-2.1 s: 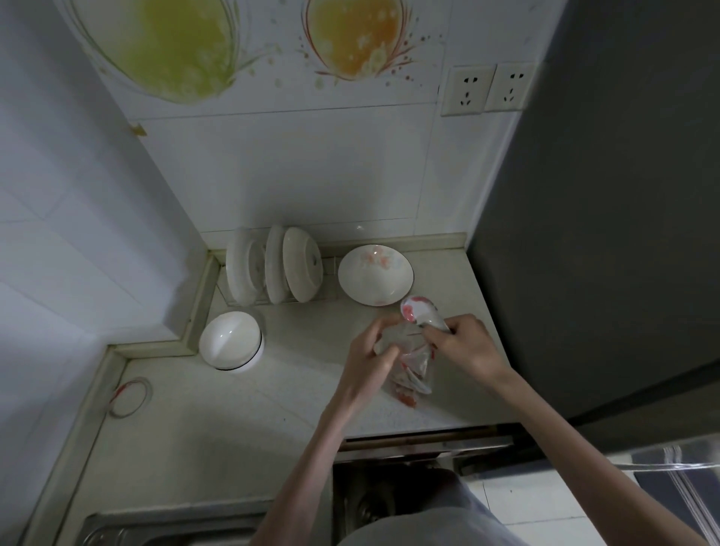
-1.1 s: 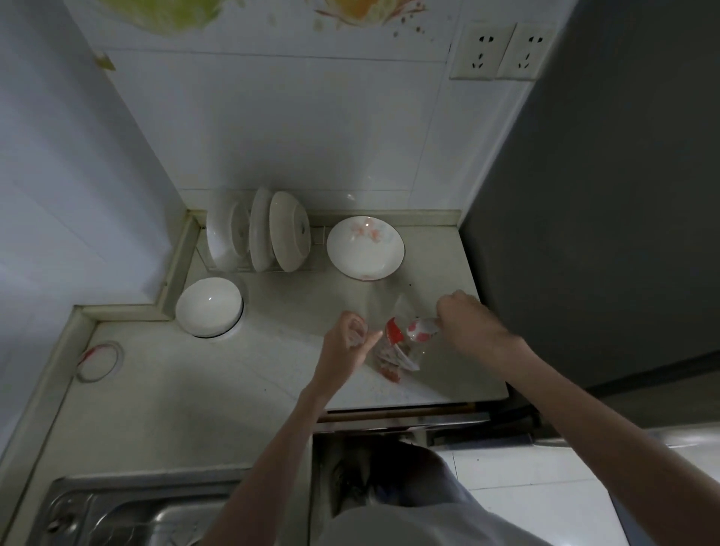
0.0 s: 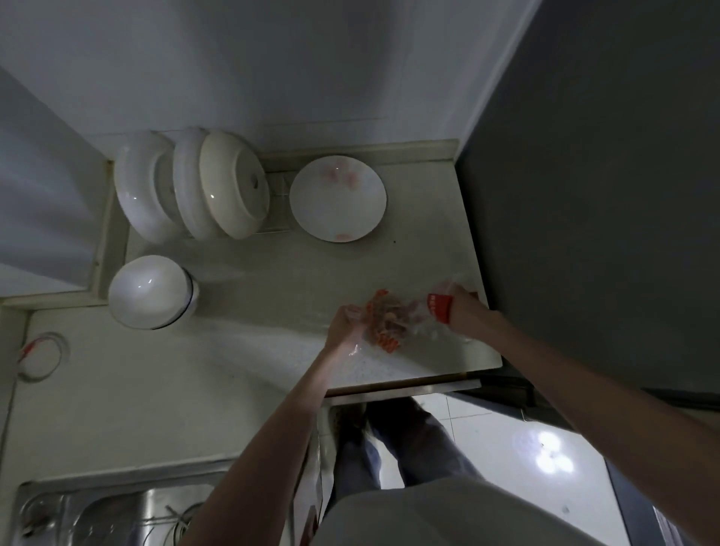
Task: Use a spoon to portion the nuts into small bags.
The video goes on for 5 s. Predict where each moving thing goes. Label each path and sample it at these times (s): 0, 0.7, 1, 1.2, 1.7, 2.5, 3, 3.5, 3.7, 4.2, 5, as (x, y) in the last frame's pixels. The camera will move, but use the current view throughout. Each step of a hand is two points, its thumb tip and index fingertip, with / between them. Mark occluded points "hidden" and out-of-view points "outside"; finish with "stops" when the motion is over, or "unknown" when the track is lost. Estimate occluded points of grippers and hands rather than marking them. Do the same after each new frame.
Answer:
white ceramic spoon with red pattern: (409, 311) (362, 317) (343, 320) (340, 321) (365, 323) (392, 332) (402, 333) (398, 308) (389, 314) (365, 331) (413, 333)
clear nut package with orange and red print: (396, 319) (360, 312) (338, 321) (317, 326) (306, 327) (309, 327) (297, 333) stops
small clear zip bag: (353, 316) (314, 313) (286, 320) (262, 328) (251, 323) (253, 325) (289, 327) (349, 316) (356, 313) (360, 317) (273, 335)
left hand: (376, 322)/(372, 325) (333, 311)/(332, 309) (299, 318)/(300, 317) (278, 327)/(275, 324) (272, 316)/(264, 319) (264, 328)/(262, 321) (301, 337)/(302, 325) (363, 324)/(356, 310) (368, 317)/(362, 308) (376, 328)/(366, 311) (290, 331)/(281, 335)

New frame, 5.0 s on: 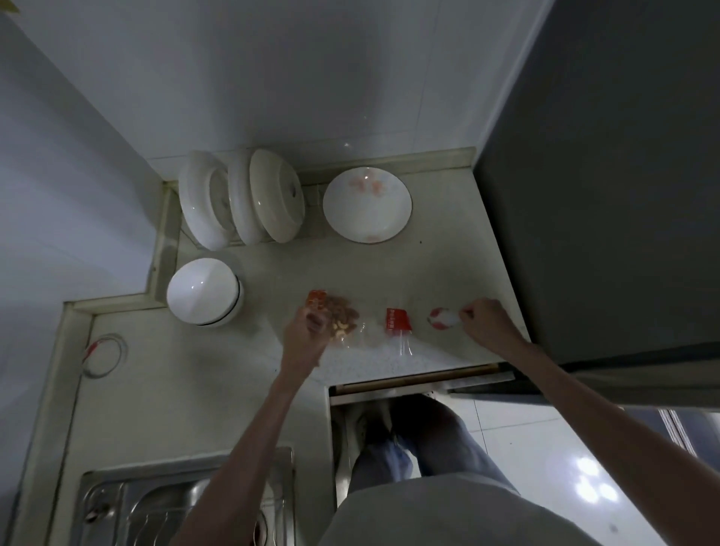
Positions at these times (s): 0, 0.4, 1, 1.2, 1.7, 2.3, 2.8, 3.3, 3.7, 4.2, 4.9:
white ceramic spoon with red pattern: (447, 319) (398, 305) (375, 308) (376, 297) (368, 291) (346, 303) (349, 305) (369, 303) (401, 302) (422, 303) (423, 276)
clear nut package with orange and red print: (351, 320) (340, 314) (342, 308) (345, 309) (339, 303) (327, 294) (330, 291) (339, 293) (343, 292) (348, 296) (309, 401)
small clear zip bag: (316, 323) (305, 324) (309, 324) (310, 323) (311, 320) (307, 310) (301, 307) (300, 308) (301, 308) (298, 310) (356, 298)
left hand: (332, 320)/(323, 323) (310, 326)/(316, 327) (320, 331)/(319, 326) (318, 331)/(319, 324) (321, 329)/(324, 328) (315, 307)/(314, 307) (311, 307)/(311, 305) (309, 310)/(311, 305) (314, 307)/(314, 307) (313, 310)/(311, 307) (374, 295)/(367, 292)
right hand: (470, 315)/(474, 329) (416, 301)/(416, 316) (399, 299)/(397, 311) (406, 295)/(395, 302) (396, 289)/(391, 298) (367, 302)/(369, 306) (376, 299)/(375, 309) (389, 301)/(384, 302) (414, 301)/(407, 302) (437, 304)/(431, 303) (446, 266)/(437, 270)

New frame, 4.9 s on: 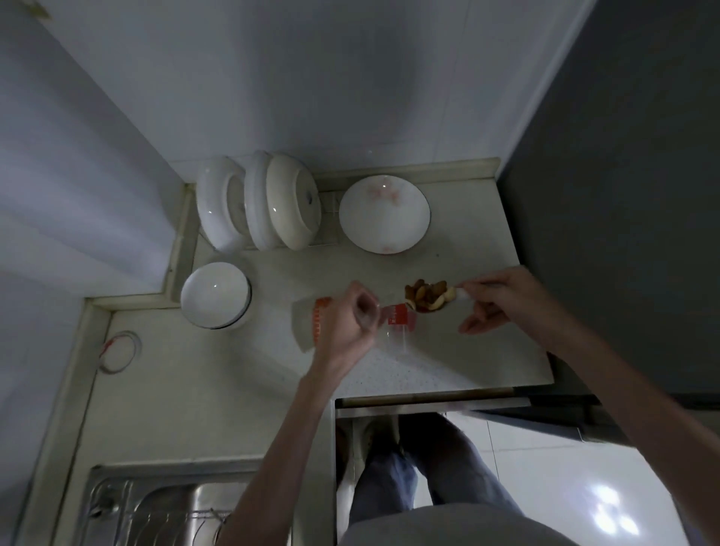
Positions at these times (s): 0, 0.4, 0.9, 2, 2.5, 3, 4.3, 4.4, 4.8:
white ceramic spoon with red pattern: (438, 296) (431, 299) (424, 300) (356, 280) (396, 203) (454, 256) (505, 317) (509, 315) (504, 333)
small clear zip bag: (367, 314) (392, 301) (395, 300) (352, 276) (340, 281) (343, 295) (456, 306) (457, 304) (445, 305)
left hand: (385, 312)/(378, 309) (408, 304)/(396, 292) (420, 306)/(398, 288) (381, 275)/(346, 266) (376, 274)/(353, 274) (373, 293)/(361, 296) (468, 301)/(461, 297) (471, 298)/(462, 295) (436, 289)/(436, 275)
right hand: (462, 288)/(452, 291) (460, 282)/(452, 288) (452, 275)/(438, 288) (387, 240)/(391, 269) (454, 156)/(438, 177) (502, 228)/(486, 246) (533, 327)/(522, 343) (534, 330)/(521, 343) (528, 349)/(512, 357)

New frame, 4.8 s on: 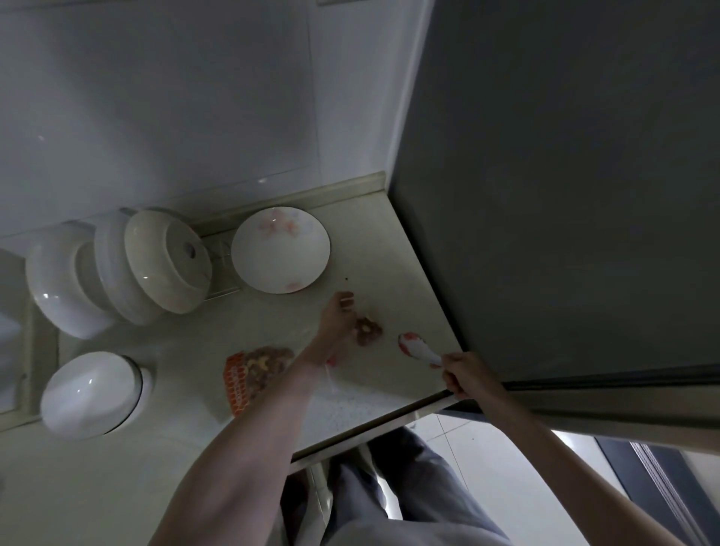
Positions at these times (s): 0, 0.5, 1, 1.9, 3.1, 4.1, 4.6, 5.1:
white ceramic spoon with red pattern: (419, 349) (387, 355) (301, 441) outside outside outside hidden hidden
left hand: (350, 316)/(348, 300) (275, 368)/(281, 347) outside outside outside unknown
right hand: (443, 359)/(430, 371) (411, 377)/(401, 386) (329, 435)/(335, 444) outside outside outside unknown

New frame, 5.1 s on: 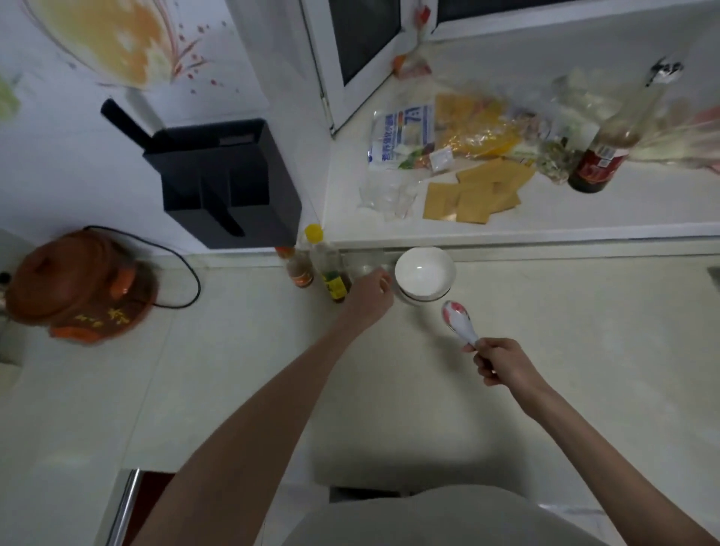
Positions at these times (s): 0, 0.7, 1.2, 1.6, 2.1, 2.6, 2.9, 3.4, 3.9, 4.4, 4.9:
white ceramic spoon with red pattern: (460, 322) (441, 256) (445, 246) (479, 215) (582, 259) outside outside hidden hidden hidden hidden
small clear zip bag: (389, 196) (389, 196) (396, 181) (418, 162) (498, 272) (552, 543) outside hidden hidden hidden hidden
left hand: (381, 288)/(388, 286) (395, 207)/(391, 191) (380, 187)/(383, 174) (416, 163)/(412, 162) (499, 271)/(502, 260) (585, 533)/(585, 536) outside unknown
right hand: (481, 350)/(464, 353) (454, 276)/(440, 280) (460, 263)/(446, 269) (484, 248)/(468, 239) (548, 278)/(535, 295) outside outside unknown

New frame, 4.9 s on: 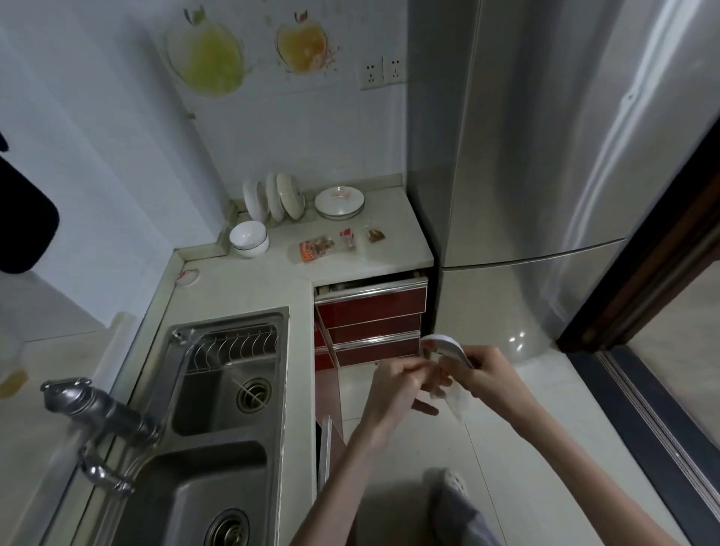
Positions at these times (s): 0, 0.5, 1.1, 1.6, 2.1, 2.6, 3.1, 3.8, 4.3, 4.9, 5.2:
white ceramic spoon with red pattern: (447, 348) (427, 227) (398, 199) (355, 192) (344, 206) (344, 212) (357, 224) (349, 224) (331, 232) (318, 238) (319, 241)
small clear zip bag: (450, 391) (430, 254) (405, 220) (355, 203) (343, 214) (341, 224) (328, 239) (295, 243) (297, 249) stops
left hand: (433, 365)/(448, 369) (423, 241)/(429, 238) (394, 213)/(401, 210) (346, 203)/(355, 200) (341, 216)/(343, 204) (357, 224)/(348, 207) (340, 240)/(334, 237) (298, 244)/(302, 244) (303, 245)/(303, 251) stops
right hand: (442, 360)/(444, 382) (425, 237)/(439, 247) (401, 210)/(414, 208) (361, 203)/(369, 194) (350, 213)/(354, 209) (343, 217)/(346, 223) (365, 222)/(365, 224) (356, 226)/(358, 222) (343, 230)/(343, 232) (329, 238)/(329, 239) (330, 242)/(329, 240)

